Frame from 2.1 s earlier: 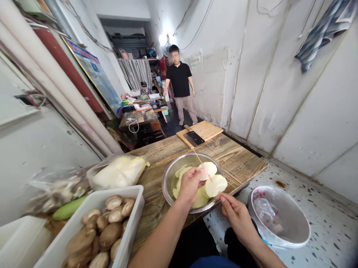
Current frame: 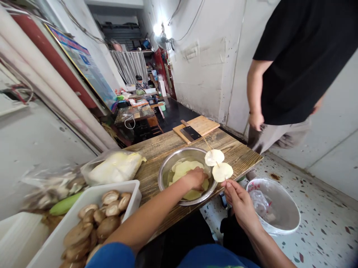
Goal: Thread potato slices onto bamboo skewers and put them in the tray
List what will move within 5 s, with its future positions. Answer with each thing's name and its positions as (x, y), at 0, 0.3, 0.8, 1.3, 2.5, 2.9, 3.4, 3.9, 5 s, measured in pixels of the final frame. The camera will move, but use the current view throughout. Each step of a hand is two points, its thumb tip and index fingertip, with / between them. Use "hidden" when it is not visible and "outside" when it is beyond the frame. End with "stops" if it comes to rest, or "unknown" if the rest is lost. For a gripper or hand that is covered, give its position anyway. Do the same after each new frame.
bamboo skewer with potato slices: (218, 165) (217, 167) (216, 170) (212, 180) (209, 180) stops
potato slice: hidden hidden (189, 165) (187, 153) stops
left hand: (203, 192)/(206, 180) (201, 190)/(207, 182) (194, 166)/(189, 163) (186, 152)/(185, 152) stops
right hand: (226, 183)/(223, 187) (226, 184)/(223, 188) (225, 187)/(222, 191) (225, 194)/(220, 199) (221, 194)/(217, 200) (220, 195)/(215, 200) (220, 195)/(215, 200) (220, 195)/(215, 199) (218, 194)/(212, 198)

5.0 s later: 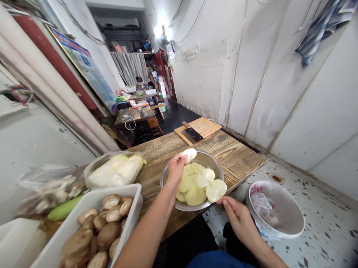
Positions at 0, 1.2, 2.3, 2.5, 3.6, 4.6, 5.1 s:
bamboo skewer with potato slices: (211, 184) (211, 182) (201, 177) (201, 178) (202, 171) (199, 164) (200, 164)
potato slice: (189, 156) (192, 158) (188, 156) (188, 157) (191, 150) (188, 148) (192, 146)
left hand: (188, 156)/(188, 156) (188, 155)/(187, 156) (193, 156)/(197, 157) (193, 155)/(196, 157) (197, 165)/(202, 165) (209, 174)/(212, 175) (202, 172)/(210, 176)
right hand: (224, 199)/(218, 203) (223, 200)/(217, 199) (212, 197)/(206, 202) (210, 199)/(206, 204) (212, 196)/(207, 199) (213, 191)/(207, 193) (208, 194)/(203, 201)

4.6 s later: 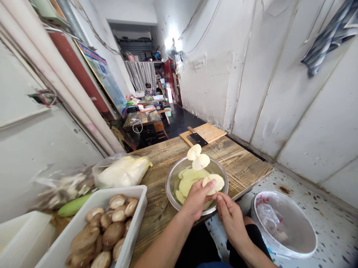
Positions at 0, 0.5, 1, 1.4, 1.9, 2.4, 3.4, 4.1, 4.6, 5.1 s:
bamboo skewer with potato slices: (204, 169) (205, 169) (199, 168) (199, 168) (195, 166) (194, 168) (193, 167) (199, 163) stops
potato slice: (194, 153) (198, 150) (192, 154) (192, 154) (187, 153) (186, 157) (188, 156) (194, 148) stops
left hand: (215, 179)/(217, 180) (208, 177)/(215, 182) (199, 173)/(205, 174) (199, 172)/(203, 171) (199, 173)/(200, 168) (198, 173)/(198, 170) (196, 172)/(194, 168) (209, 178)/(212, 178) (209, 180)/(212, 180) (200, 174)/(202, 172)
right hand: (218, 197)/(212, 199) (213, 200)/(208, 207) (209, 201)/(203, 208) (209, 202)/(204, 207) (210, 202)/(207, 210) (210, 202)/(206, 209) (205, 200)/(201, 208) (210, 198)/(205, 204) (210, 198)/(206, 205) (216, 194)/(210, 200)

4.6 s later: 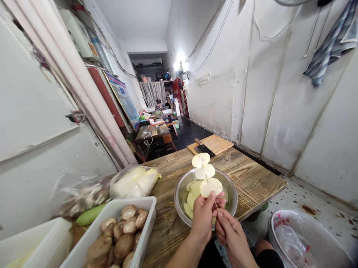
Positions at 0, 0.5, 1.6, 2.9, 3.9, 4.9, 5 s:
bamboo skewer with potato slices: (206, 174) (208, 173) (202, 180) (205, 191) (204, 189) (202, 180) (202, 180)
potato slice: (201, 160) (201, 160) (196, 164) (194, 177) (196, 174) (194, 166) (195, 166)
left hand: (216, 191)/(220, 192) (207, 185)/(209, 183) (196, 179)/(203, 172) (200, 186)/(205, 180) (200, 183)/(202, 179) (214, 193)/(216, 192) (215, 194)/(216, 191)
right hand: (218, 210)/(215, 218) (224, 206)/(219, 213) (218, 217)/(212, 221) (216, 210)/(218, 220) (212, 205)/(218, 223) (213, 200)/(217, 217) (213, 199)/(218, 217)

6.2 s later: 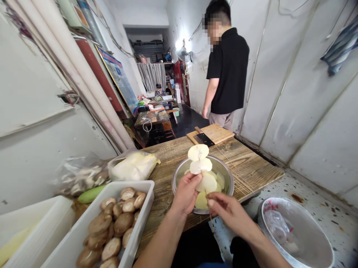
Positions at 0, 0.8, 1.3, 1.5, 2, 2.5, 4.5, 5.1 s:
bamboo skewer with potato slices: (202, 170) (207, 176) (208, 175) (207, 174) (209, 176) (207, 174) outside hidden
potato slice: (198, 153) (207, 160) (207, 158) (207, 158) (208, 160) (205, 157) outside hidden
left hand: (204, 174)/(204, 169) (209, 181)/(208, 172) (210, 179)/(207, 175) (208, 179)/(206, 175) (210, 180)/(208, 175) (205, 178)/(203, 172) outside outside
right hand: (209, 198)/(204, 196) (205, 178)/(204, 175) (208, 176)/(206, 174) (206, 180)/(204, 177) (208, 180)/(205, 174) (211, 181)/(207, 178) unknown

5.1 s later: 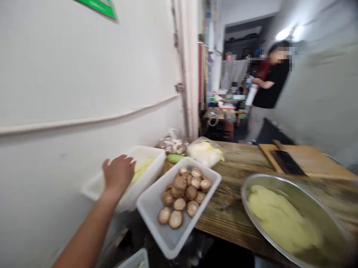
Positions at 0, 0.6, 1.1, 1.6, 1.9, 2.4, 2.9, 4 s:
bamboo skewer: hidden hidden outside outside outside outside outside (317, 267)
potato slice: hidden hidden hidden hidden (272, 226) (288, 201) (281, 198) (285, 192)
left hand: (133, 163)/(134, 163) (290, 225)/(284, 219) (276, 241)/(275, 227) (265, 231)/(271, 224) (276, 228)/(274, 219) (285, 204)/(281, 196) (283, 195)/(277, 191) (286, 197)/(280, 191)

